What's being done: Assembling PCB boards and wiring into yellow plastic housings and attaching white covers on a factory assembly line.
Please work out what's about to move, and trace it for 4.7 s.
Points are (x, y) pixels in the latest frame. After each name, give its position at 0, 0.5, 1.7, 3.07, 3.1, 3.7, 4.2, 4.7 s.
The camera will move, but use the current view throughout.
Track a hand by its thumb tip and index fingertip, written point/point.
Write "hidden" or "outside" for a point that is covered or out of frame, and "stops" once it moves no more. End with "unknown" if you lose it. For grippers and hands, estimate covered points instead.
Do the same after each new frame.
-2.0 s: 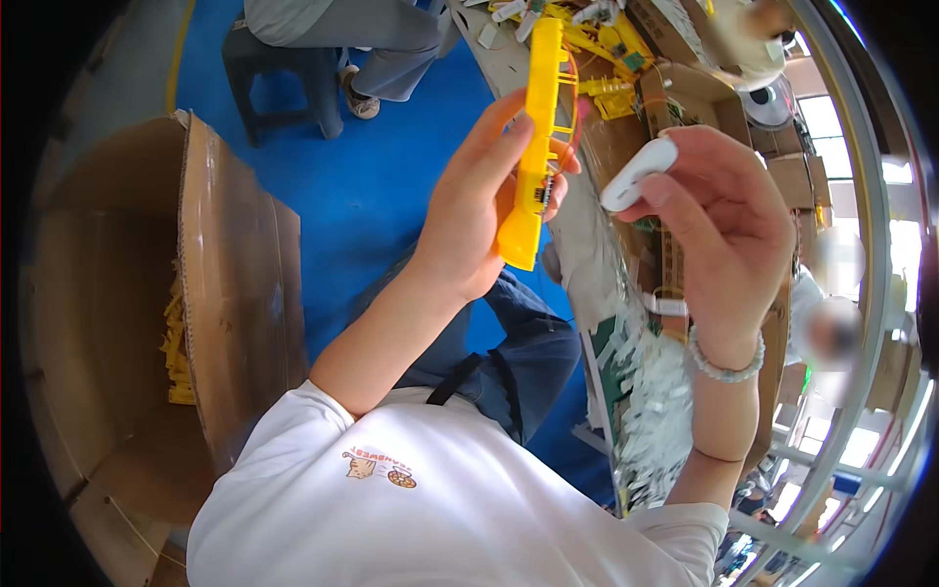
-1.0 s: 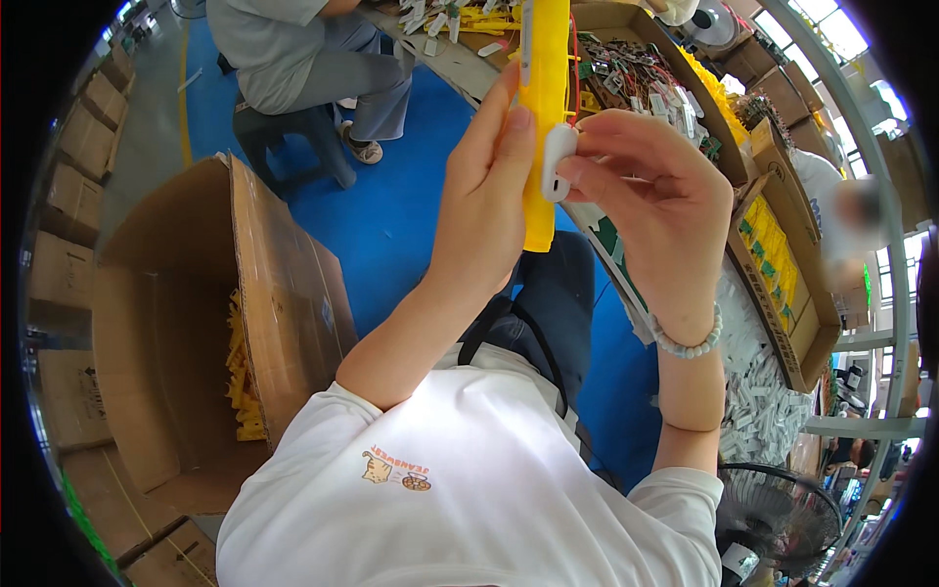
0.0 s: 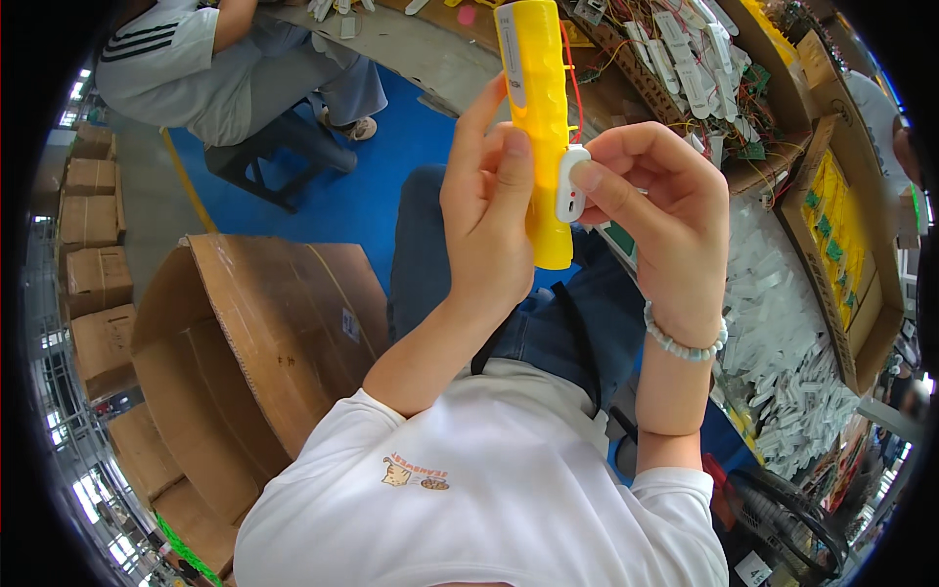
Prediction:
yellow plastic housing: (543, 129) (550, 139) (521, 151) (537, 158) (537, 158) (511, 142) (651, 194) (895, 305)
white oval port cover: (572, 183) (581, 178) (495, 167) (511, 188) (513, 188) (492, 169) (661, 278) (853, 330)
left hand: (516, 135)/(513, 83) (532, 127)/(541, 92) (476, 120)/(545, 110) (496, 135)/(550, 125) (497, 136)/(552, 126) (467, 119)/(544, 106) (669, 257)/(676, 176) (408, 177)/(412, 165)
right hand: (584, 167)/(587, 155) (587, 164)/(597, 161) (575, 226)/(585, 189) (560, 244)/(582, 216) (562, 238)/(581, 210) (578, 301)/(593, 266) (638, 298)/(695, 263) (860, 309)/(865, 328)

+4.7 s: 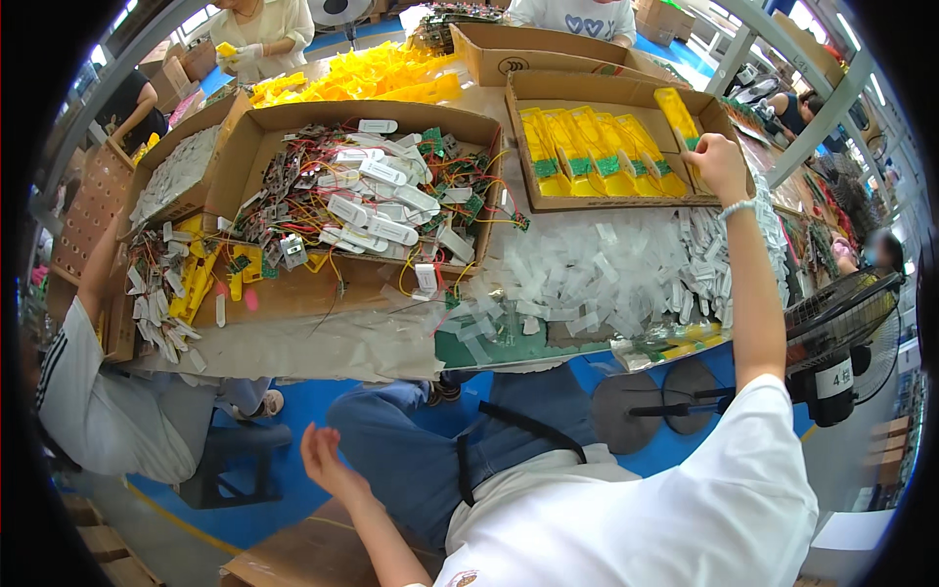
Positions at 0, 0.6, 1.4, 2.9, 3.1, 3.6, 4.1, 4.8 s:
yellow plastic housing: (682, 129) hidden hidden (665, 162) stops
yellow plastic housing: hidden hidden (387, 33) (291, 430) (305, 371) (323, 388) (355, 372) (387, 360)
green circuit board with wires: hidden hidden hidden (395, 244) (414, 361) (426, 381) (435, 365) (408, 397)
left hand: (318, 436)/(313, 425) (337, 446)/(334, 437) (342, 473)/(336, 461) (353, 412)/(315, 383) (405, 390)/(358, 342) (410, 396)/(375, 363) (354, 372)/(363, 343) (372, 392)/(361, 354)
right hand: (683, 152)/(702, 154) (623, 98)/(622, 94) (420, 45)/(419, 21) (408, 229)/(393, 217) (434, 344)/(403, 338) (441, 374)/(429, 367) (452, 355)/(448, 349) (419, 377)/(422, 370)

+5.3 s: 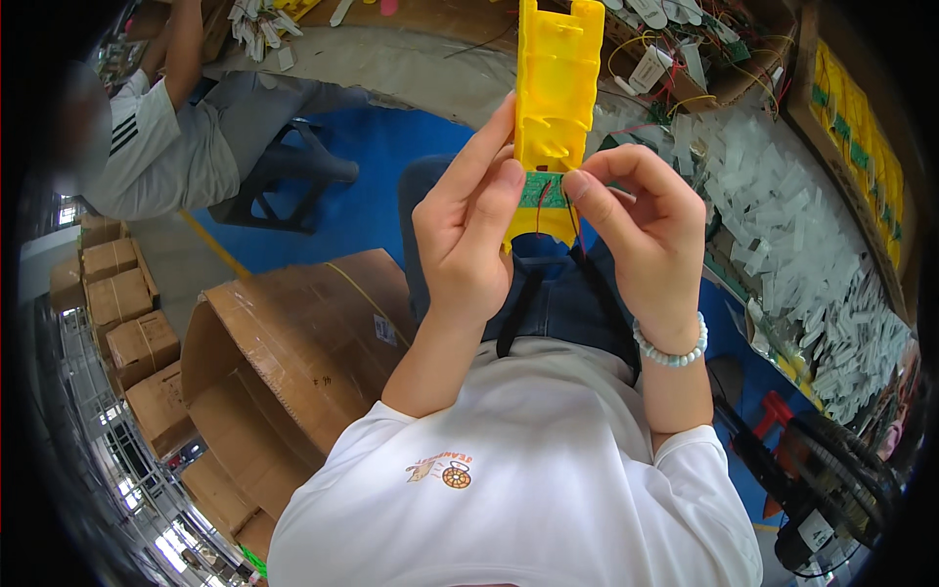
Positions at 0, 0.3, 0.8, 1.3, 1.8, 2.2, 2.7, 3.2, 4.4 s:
yellow plastic housing: (555, 120) (560, 121) (565, 127) (568, 128) (579, 114) (558, 112) (439, 71) (569, 147) (613, 238)
green circuit board with wires: (543, 189) (549, 187) (554, 192) (561, 194) (573, 183) (554, 178) (474, 113) (551, 223) (567, 330)
left hand: (503, 166)/(507, 100) (508, 164)/(510, 99) (510, 164)/(516, 103) (524, 169)/(523, 108) (536, 159)/(534, 94) (491, 136)/(490, 57) (428, 108)/(385, 32) (531, 162)/(551, 104) (551, 255)/(606, 197)
right hand: (574, 180)/(579, 171) (583, 183)/(586, 174) (588, 184)/(594, 167) (594, 188)/(591, 133) (607, 179)/(605, 141) (605, 201)/(592, 151) (585, 219)/(583, 186) (681, 115)/(714, 104) (629, 126)/(626, 104)

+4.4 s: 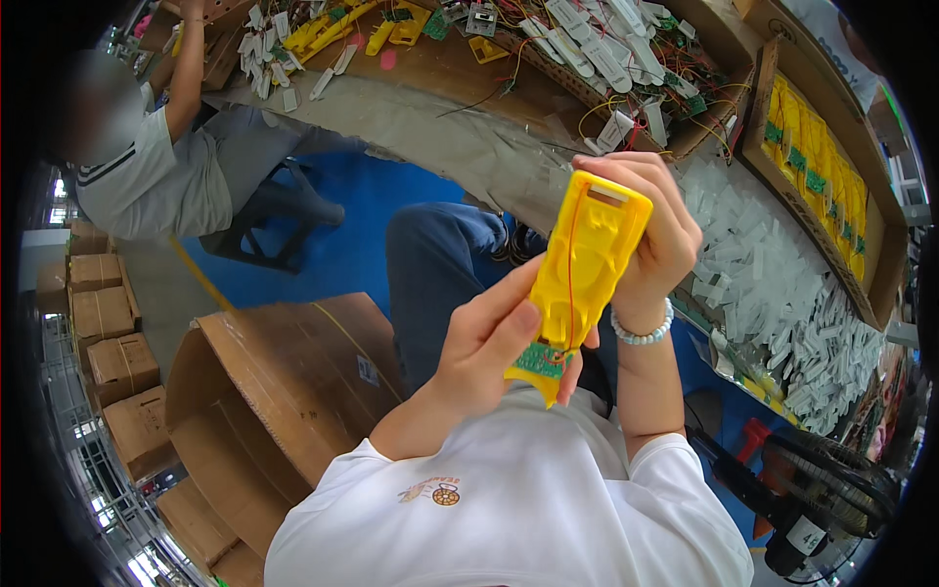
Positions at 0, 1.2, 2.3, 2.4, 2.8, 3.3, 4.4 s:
yellow plastic housing: (578, 282) (540, 229) (534, 180) (528, 180) (440, 162) (384, 228) (348, 269)
green circuit board with wires: (540, 360) (525, 296) (533, 246) (527, 244) (453, 206) (393, 254) (364, 289)
left hand: (525, 296)/(572, 247) (504, 255)/(505, 201) (499, 184)/(512, 139) (483, 185)/(502, 144) (398, 167)/(436, 129) (362, 231)/(390, 213) (330, 276)/(353, 247)
right hand: (592, 186)/(590, 167) (541, 209)/(538, 176) (550, 251)/(567, 239) (545, 267)/(558, 251) (507, 300)/(496, 255) (654, 99)/(656, 88) outside

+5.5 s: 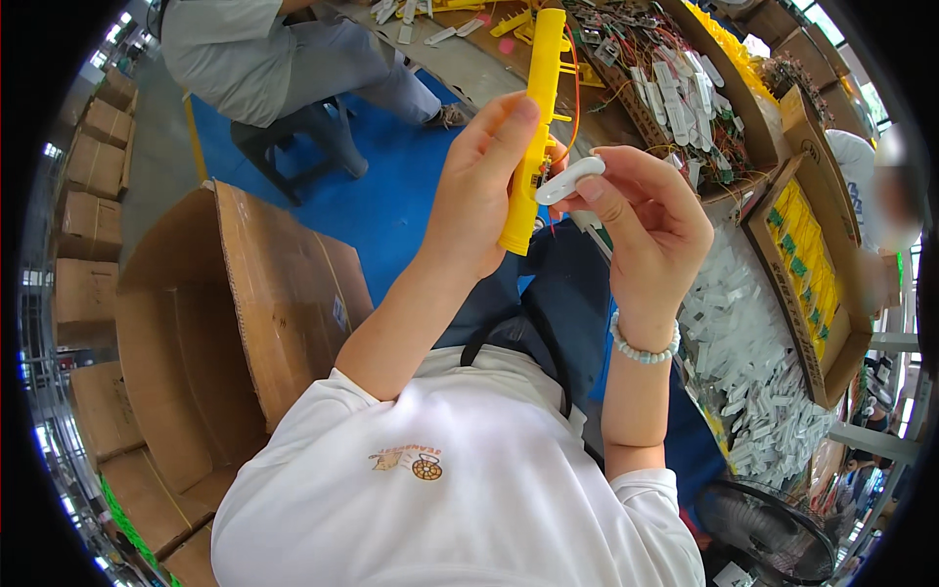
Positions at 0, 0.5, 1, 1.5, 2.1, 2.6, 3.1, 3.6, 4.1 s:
yellow plastic housing: (536, 132) (580, 142) (571, 149) (572, 163) (550, 168) (556, 168) (563, 165) stops
green circuit board with wires: (540, 176) hidden hidden hidden (549, 190) (546, 194) (559, 190) (562, 192) (554, 188)
white oval port cover: (569, 181) (586, 170) (581, 172) (579, 189) (531, 178) (532, 181) (538, 178) (546, 162) hidden
left hand: (516, 99)/(553, 116) (581, 125)/(579, 115) (551, 126)/(571, 125) (551, 145)/(571, 145) (523, 141)/(561, 155) (527, 142)/(565, 158) (528, 137)/(570, 149) (565, 142)/(576, 137) (559, 140)/(578, 136)
right hand: (590, 186)/(596, 154) (599, 168)/(603, 150) (590, 168)/(592, 165) (586, 183)/(589, 183) (569, 201)/(578, 175) (547, 210)/(560, 180) (555, 209)/(569, 178) stops

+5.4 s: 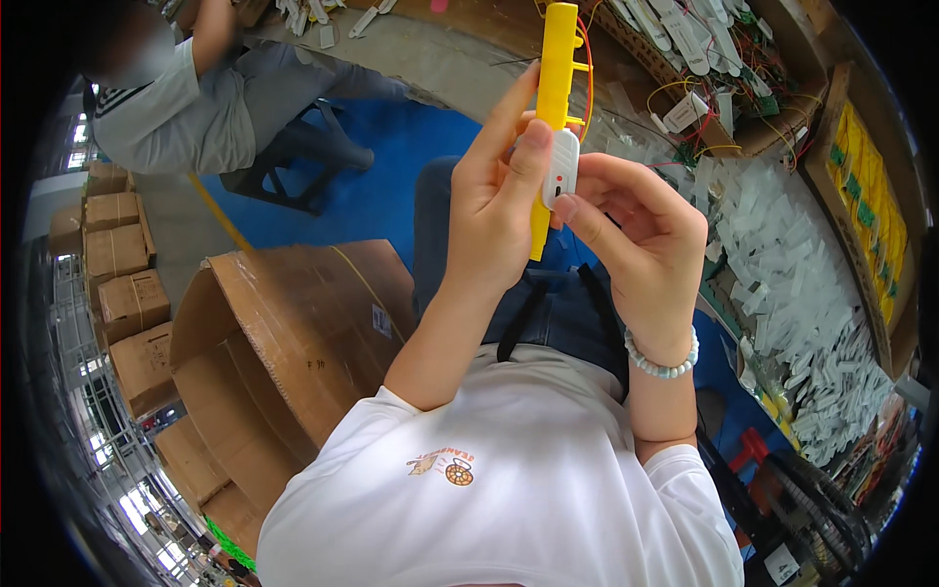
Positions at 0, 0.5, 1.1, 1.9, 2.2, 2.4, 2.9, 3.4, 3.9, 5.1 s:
yellow plastic housing: (552, 129) (542, 134) (563, 140) (566, 136) (551, 131) (549, 135) (590, 140) (740, 184) (723, 149) (891, 232)
green circuit board with wires: hidden hidden (557, 191) (576, 191) (610, 194) (611, 204) (649, 208) (755, 260) (746, 231) (882, 280)
white oval port cover: (560, 169) (554, 168) (527, 170) (545, 181) (574, 201) (574, 211) (613, 218) (733, 257) (714, 224) (872, 270)
left hand: (550, 127)/(530, 63) (533, 127)/(534, 83) (505, 127)/(569, 100) (519, 142)/(567, 109) (531, 164)/(557, 113) (534, 175)/(558, 117) (567, 179)/(599, 121) (751, 258)/(738, 163) (711, 201)/(720, 124) (668, 265)/(689, 211)
right hand: (564, 206)/(576, 164) (557, 205)/(569, 159) (587, 228)/(612, 190) (582, 233)/(609, 190) (597, 237)/(647, 186) (602, 243)/(649, 198) (636, 245)/(686, 203) (726, 275)/(776, 259) (719, 255)/(789, 240) (865, 271)/(890, 288)

